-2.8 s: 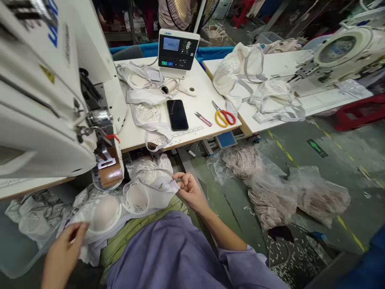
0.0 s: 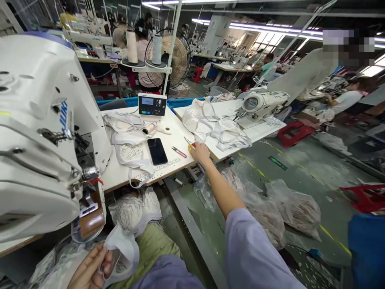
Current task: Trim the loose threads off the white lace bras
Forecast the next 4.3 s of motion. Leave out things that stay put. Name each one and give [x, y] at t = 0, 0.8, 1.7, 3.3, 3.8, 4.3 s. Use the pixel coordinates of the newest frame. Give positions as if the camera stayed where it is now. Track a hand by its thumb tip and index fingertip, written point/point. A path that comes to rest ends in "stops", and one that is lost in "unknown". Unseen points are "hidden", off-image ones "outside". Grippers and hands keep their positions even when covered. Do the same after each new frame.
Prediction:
scissors with red and yellow handles: [191, 146] [177, 230] [132, 265] [188, 153] stops
white lace bra: [99, 258] outside outside [96, 286] outside [147, 224]
left hand: [106, 250]/[104, 247] [100, 257]/[106, 255] [102, 261]/[107, 257] outside/[117, 278] unknown
right hand: [192, 148]/[192, 144] [180, 238]/[178, 223] [143, 278]/[125, 250] [177, 187]/[178, 187] outside [174, 201]/[173, 196]

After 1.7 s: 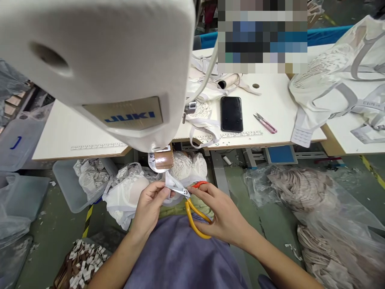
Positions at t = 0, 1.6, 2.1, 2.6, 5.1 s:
scissors with red and yellow handles: [194, 204] [288, 121] stops
white lace bra: [144, 195] [154, 198] [115, 219] [202, 179] [187, 169]
left hand: [169, 188]/[171, 187] [159, 212]/[166, 201] unknown
right hand: [196, 216]/[185, 189] [255, 159]/[254, 159] [165, 207]/[134, 211] [240, 172]/[236, 166] [150, 181]/[151, 185]

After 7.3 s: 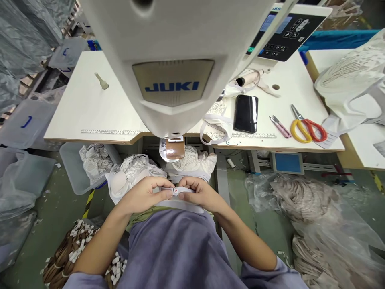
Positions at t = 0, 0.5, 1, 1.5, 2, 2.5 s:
white lace bra: [153, 193] [151, 188] [151, 183] [153, 182] [149, 178] [148, 178]
left hand: [173, 192]/[177, 192] [174, 186]/[177, 188] [176, 184]/[178, 186] [175, 183]/[177, 184] [167, 182]/[168, 180] [167, 184]/[167, 179]
right hand: [177, 195]/[180, 194] [179, 187]/[176, 181] [179, 185]/[177, 183] [186, 178]/[184, 183] [189, 175]/[189, 178] [182, 183]/[181, 180]

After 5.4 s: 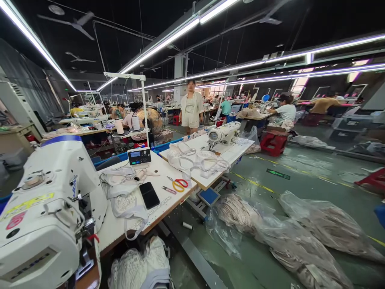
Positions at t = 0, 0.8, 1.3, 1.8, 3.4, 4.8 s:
white lace bra: hidden outside [151, 275] outside [142, 274] [142, 274]

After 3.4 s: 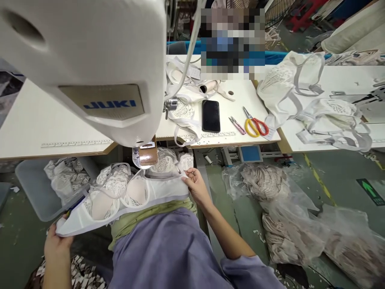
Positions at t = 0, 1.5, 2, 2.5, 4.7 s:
scissors with red and yellow handles: [254, 124] [254, 124] [254, 124] [254, 124] [262, 133]
white lace bra: [120, 202] [130, 202] [103, 211] [130, 192] hidden

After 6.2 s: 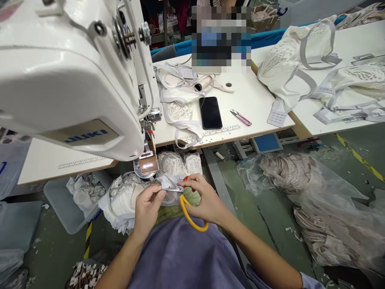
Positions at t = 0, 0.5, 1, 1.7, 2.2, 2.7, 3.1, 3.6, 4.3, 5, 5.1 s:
scissors with red and yellow handles: [189, 201] [189, 201] [189, 200] [257, 122] [262, 114] stops
pink thread snips: [241, 117] [241, 117] [241, 117] [241, 117] [236, 108] [219, 151] [170, 190] [171, 191] [175, 191] stops
white lace bra: [135, 197] [137, 195] [138, 196] [139, 196] [138, 193] [136, 190] [125, 204] [128, 202] [130, 200] [129, 204] [129, 204]
left hand: [165, 190]/[168, 190] [165, 190]/[167, 190] [167, 189]/[167, 188] [147, 189]/[149, 194] unknown
right hand: [183, 202]/[177, 185] [183, 202]/[178, 186] [185, 202]/[178, 186] [256, 122]/[264, 118] [236, 110]/[239, 108] [216, 155]/[211, 155] [169, 195]/[166, 196] [170, 195]/[168, 197] [171, 192]/[171, 197] [171, 191]/[172, 193] [171, 189]/[174, 193]

